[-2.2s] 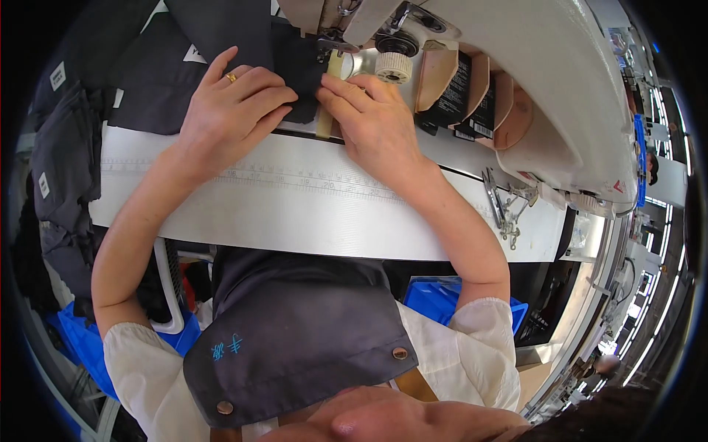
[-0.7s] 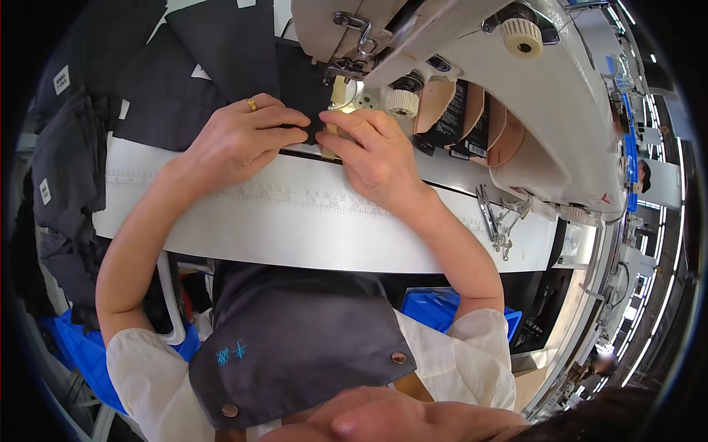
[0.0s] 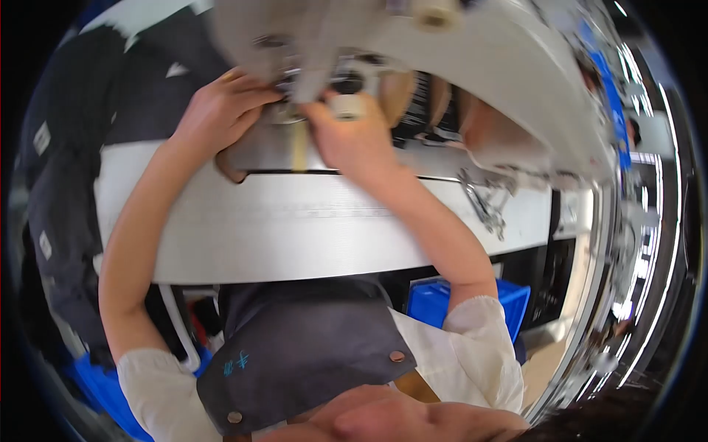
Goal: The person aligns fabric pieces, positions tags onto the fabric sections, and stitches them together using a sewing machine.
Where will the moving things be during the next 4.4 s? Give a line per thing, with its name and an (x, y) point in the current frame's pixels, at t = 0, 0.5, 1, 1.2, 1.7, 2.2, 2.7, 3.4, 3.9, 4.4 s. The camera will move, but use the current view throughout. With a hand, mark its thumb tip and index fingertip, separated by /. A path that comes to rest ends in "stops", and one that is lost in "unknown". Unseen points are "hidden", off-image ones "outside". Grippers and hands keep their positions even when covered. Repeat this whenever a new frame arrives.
dark gray fabric lining with white tag: (171, 77) (144, 90) (171, 98) (151, 90) (206, 211) (197, 218) (194, 219) (147, 302) (226, 221) (214, 212)
left hand: (254, 105)/(273, 93) (252, 106)/(274, 95) (238, 136)/(248, 99) (179, 92)/(177, 70) (213, 238)/(200, 216) (212, 182)/(220, 143) (185, 134)/(174, 90) (76, 299)/(57, 261) (235, 165)/(235, 150) (239, 146)/(236, 106)
right hand: (317, 126)/(311, 111) (319, 129)/(318, 116) (316, 132)/(317, 123) (318, 129)/(319, 121) (313, 131)/(310, 115) (286, 172)/(285, 162) (289, 170)/(283, 166) (212, 302)/(170, 245) (274, 163)/(290, 163) (280, 189)/(276, 169)

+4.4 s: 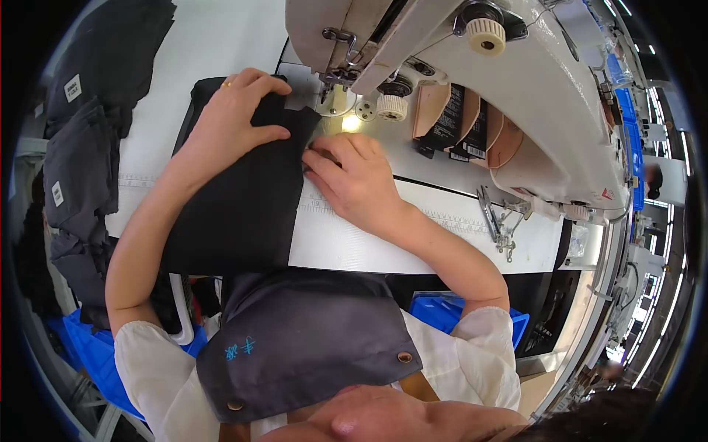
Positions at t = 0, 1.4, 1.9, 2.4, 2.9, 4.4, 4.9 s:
dark gray fabric lining with white tag: (243, 188) (246, 194) (244, 197) (249, 192) (252, 191) (249, 173) (246, 201)
left hand: (279, 130)/(283, 91) (300, 126)/(298, 119) (301, 126)/(299, 119) (297, 122)/(300, 114) (300, 126)/(306, 117) (255, 243)/(268, 224) (271, 288)/(280, 281)
right hand: (312, 177)/(311, 157) (314, 202)/(305, 176) (308, 209)/(294, 194) (321, 177)/(310, 155) (321, 174)/(314, 150) (336, 288)/(326, 280) (302, 283)/(292, 282)

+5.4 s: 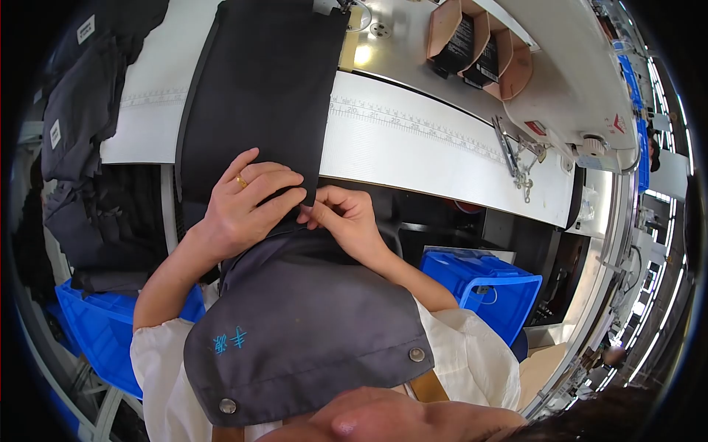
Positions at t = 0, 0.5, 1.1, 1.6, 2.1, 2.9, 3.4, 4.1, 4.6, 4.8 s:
dark gray fabric lining with white tag: (263, 99) (263, 100) (267, 71) (275, 30) outside outside outside (221, 48) (230, 26) (232, 26)
left hand: (284, 203)/(296, 192) (289, 199)/(301, 189) (286, 180)/(299, 166) (288, 121)/(306, 101) (301, 64)/(320, 50) (310, 16)/(330, 10) outside (315, 62)/(326, 45) (327, 25)/(334, 12) (327, 23)/(333, 12)
right hand: (306, 204)/(298, 207) (327, 213)/(325, 208) (326, 200)/(320, 185) (335, 140)/(329, 124) (342, 83)/(340, 71) (354, 38)/(351, 23) (365, 46)/(362, 29) (336, 91)/(340, 66) (351, 51)/(348, 32) (351, 47)/(347, 29)

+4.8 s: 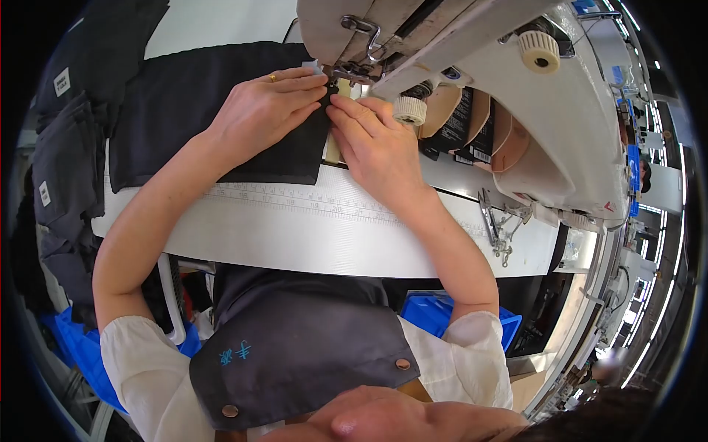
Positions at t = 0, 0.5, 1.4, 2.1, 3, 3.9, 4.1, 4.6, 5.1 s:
dark gray fabric lining with white tag: (208, 108) (214, 110) (210, 114) (209, 116) (213, 111) (214, 61) (216, 58) (216, 56) (213, 51)
left hand: (311, 104)/(318, 88) (293, 165)/(291, 149) (287, 178)/(293, 162) (277, 185)/(291, 174) (279, 185)/(294, 173) (306, 107)/(317, 98) (307, 105)/(316, 96) (302, 108)/(318, 98) (303, 90)/(320, 83)
right hand: (337, 132)/(333, 111) (349, 146)/(348, 121) (301, 179)/(300, 183) (319, 166)/(305, 187) (336, 150)/(332, 118) (343, 135)/(339, 108) (360, 122)/(355, 101) (357, 124)/(337, 107) (357, 111)/(342, 91)

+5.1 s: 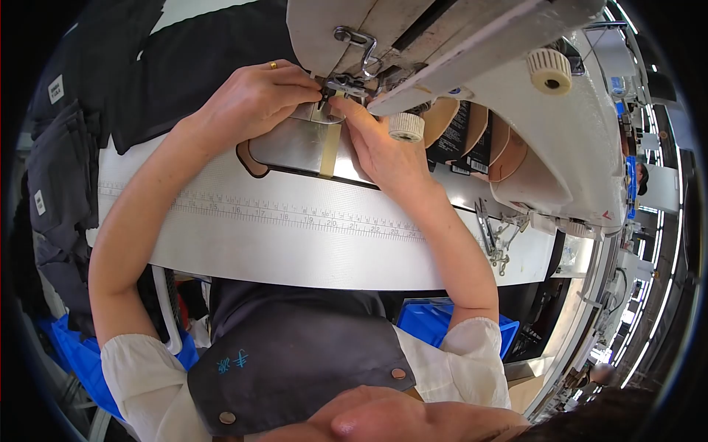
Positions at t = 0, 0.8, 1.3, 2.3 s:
dark gray fabric lining with white tag: (205, 61) (197, 49) (166, 189) (166, 189)
left hand: (296, 101)/(314, 93) (256, 99)/(273, 80) (178, 344)/(187, 346) unknown
right hand: (352, 122)/(337, 102) (364, 122)/(353, 109) (344, 142)/(343, 135) (354, 146)/(353, 140)

